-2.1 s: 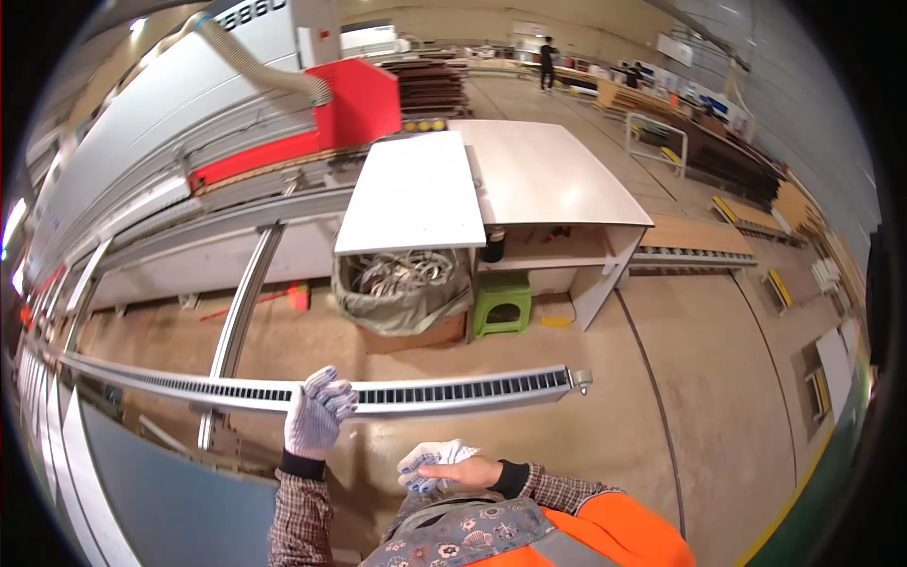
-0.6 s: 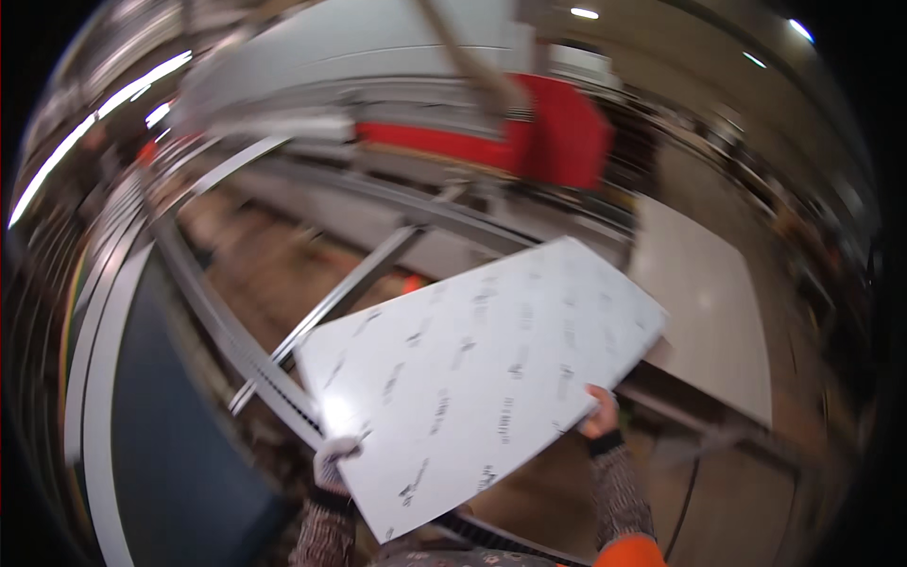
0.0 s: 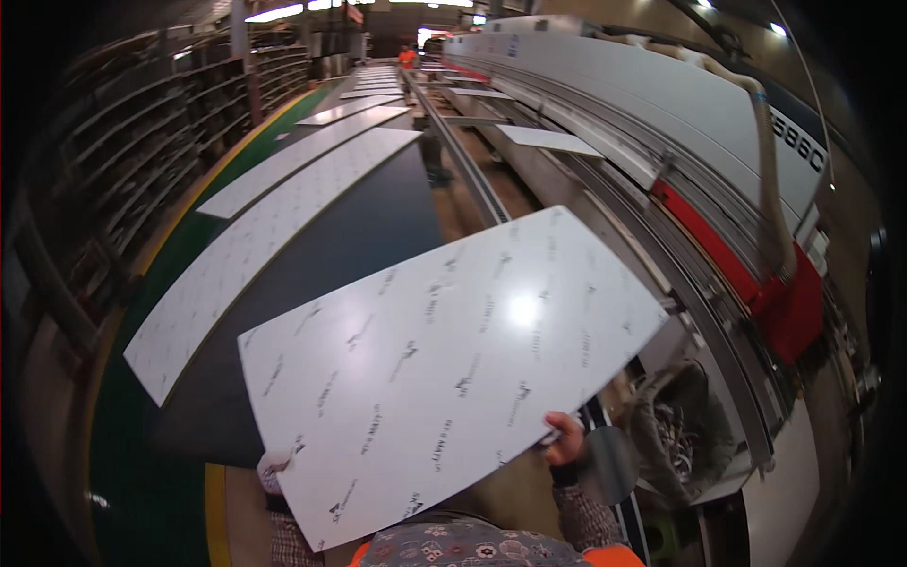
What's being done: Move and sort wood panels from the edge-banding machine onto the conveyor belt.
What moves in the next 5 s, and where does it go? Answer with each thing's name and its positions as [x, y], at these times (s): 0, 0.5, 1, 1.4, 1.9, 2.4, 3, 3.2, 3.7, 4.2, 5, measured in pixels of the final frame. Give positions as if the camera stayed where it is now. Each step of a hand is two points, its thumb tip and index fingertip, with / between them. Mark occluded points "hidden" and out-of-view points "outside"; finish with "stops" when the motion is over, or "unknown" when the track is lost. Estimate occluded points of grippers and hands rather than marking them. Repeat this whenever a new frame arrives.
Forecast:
white film-covered wood panel: [446, 369] [456, 451] [283, 254] [299, 210] [342, 191] stops
white film-covered wood panel: [550, 139] [550, 139] [550, 139] [550, 139] [550, 139] [550, 139] [550, 139] [550, 139] [550, 139] [550, 139] [760, 338]
left hand: [277, 462]/[296, 441] outside/[370, 545] [238, 376]/[245, 366] [275, 305]/[282, 315] [315, 352]/[318, 361] [403, 367]/[403, 376] [407, 348]/[407, 355] [411, 348]/[410, 353] [424, 359]/[426, 363] [572, 323]/[577, 332] [715, 369]/[718, 376]
right hand: [547, 421]/[536, 400] [475, 435]/[466, 433] [369, 337]/[359, 340] [378, 338]/[369, 339] [436, 367]/[428, 360] [622, 393]/[623, 379] [685, 419]/[687, 407] [682, 421]/[684, 409] [677, 422]/[679, 411] [698, 442]/[700, 427] [718, 531]/[721, 521]

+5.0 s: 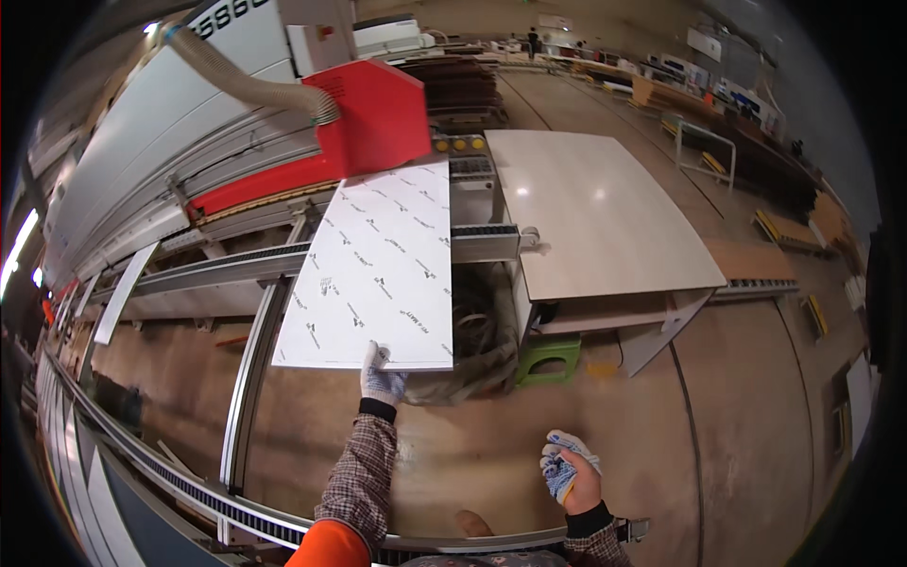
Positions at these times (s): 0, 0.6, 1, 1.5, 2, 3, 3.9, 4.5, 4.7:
white film-covered wood panel: [376, 269] [432, 281] [372, 398] [262, 555] hidden outside [117, 563] stops
left hand: [373, 345]/[386, 340] [443, 373]/[443, 364] [330, 500]/[338, 491] outside unknown
right hand: [566, 451]/[558, 437] [553, 407]/[542, 393] [516, 323]/[488, 322] [408, 477]/[374, 457] outside outside outside [547, 509]/[527, 493] [588, 487]/[572, 470]

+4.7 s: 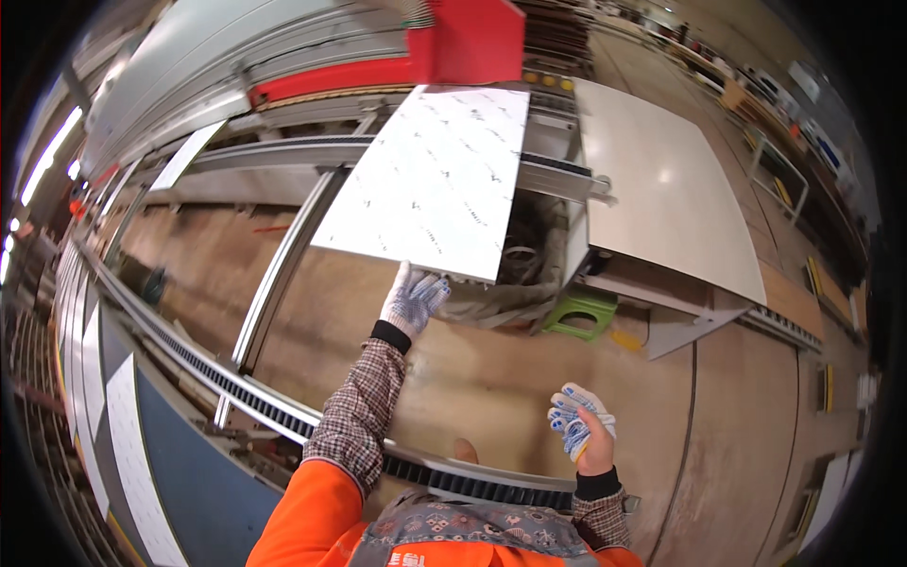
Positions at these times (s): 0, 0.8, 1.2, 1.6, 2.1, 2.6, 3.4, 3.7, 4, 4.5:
white film-covered wood panel: [432, 181] [485, 210] [433, 278] [333, 346] [210, 524] outside [144, 550] stops
left hand: [404, 265]/[426, 273] [473, 295]/[477, 289] [335, 391]/[349, 382] [215, 503]/[221, 468] outside outside outside [176, 490]/[171, 476] [231, 357]/[248, 344] [414, 209]/[428, 222]
right hand: [581, 409]/[572, 389] [582, 322]/[569, 316] [552, 270]/[539, 266] [415, 373]/[406, 354] [241, 504]/[234, 500] [237, 557]/[237, 559] [247, 541]/[244, 540] [271, 507]/[262, 502] [375, 443]/[354, 430] [559, 405]/[542, 388]

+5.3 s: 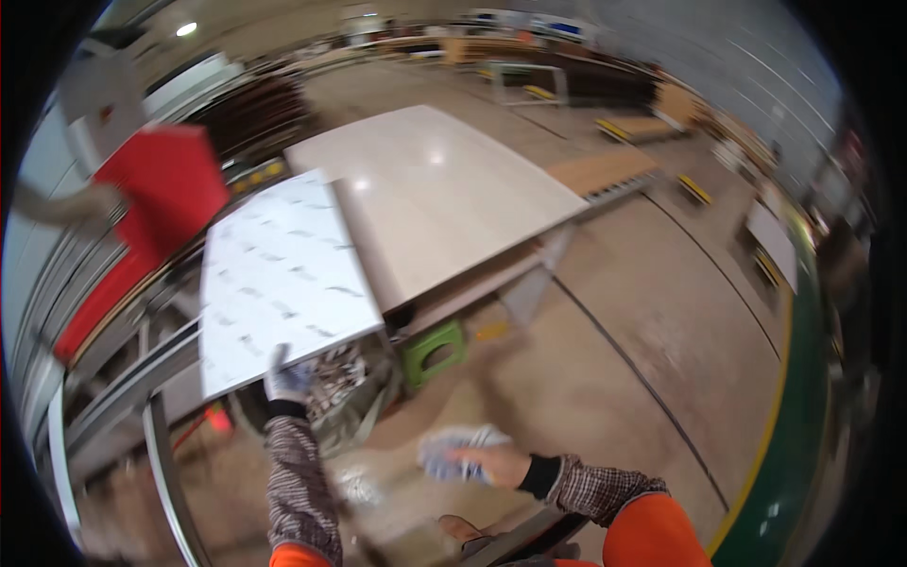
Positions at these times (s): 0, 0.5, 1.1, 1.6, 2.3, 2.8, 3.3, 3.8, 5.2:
shorter white film-covered wood panel: [281, 283] [298, 339] [272, 551] outside [207, 536] stops
white film-covered wood panel: [59, 454] [59, 454] [59, 454] [59, 454] [59, 454] [59, 454] [59, 454] [191, 256] [240, 263]
left hand: [273, 349]/[275, 344] [268, 378]/[265, 369] outside unknown
right hand: [445, 450]/[424, 442] [348, 262]/[337, 270] [293, 456]/[275, 469] outside outside [381, 476]/[360, 488] [383, 283]/[359, 292] [378, 300]/[361, 312] [309, 204]/[299, 209]

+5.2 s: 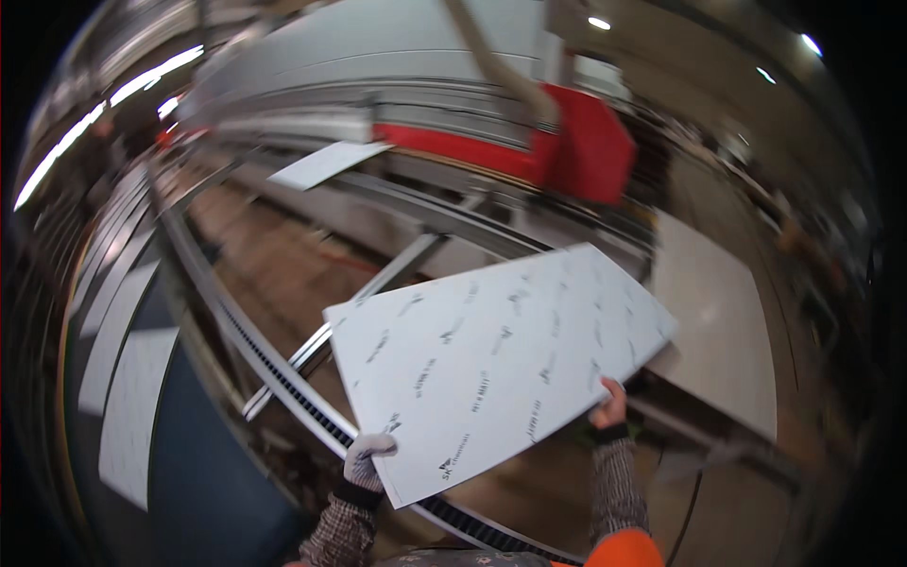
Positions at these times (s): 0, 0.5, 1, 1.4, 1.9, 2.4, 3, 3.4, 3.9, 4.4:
white film-covered wood panel: [496, 361] [469, 360] [434, 468] [396, 503] [337, 484] hidden hidden hidden hidden hidden
white film-covered wood panel: [329, 163] [329, 163] [329, 163] [329, 163] [329, 163] [329, 163] [329, 163] [594, 224] [617, 233] [623, 257]
left hand: [382, 448]/[397, 424] [437, 499]/[412, 468] outside outside outside [462, 331]/[448, 321] [552, 239]/[550, 248] [581, 240]/[582, 243] [601, 253]/[601, 254] [597, 284]/[597, 284]
right hand: [602, 381]/[597, 368] [556, 358]/[538, 344] [489, 439]/[489, 438] [467, 479]/[465, 484] [479, 472]/[473, 481] [539, 382]/[527, 382] [632, 333]/[623, 330] [628, 337]/[619, 340] [643, 326]/[637, 325] [649, 275]/[638, 274]

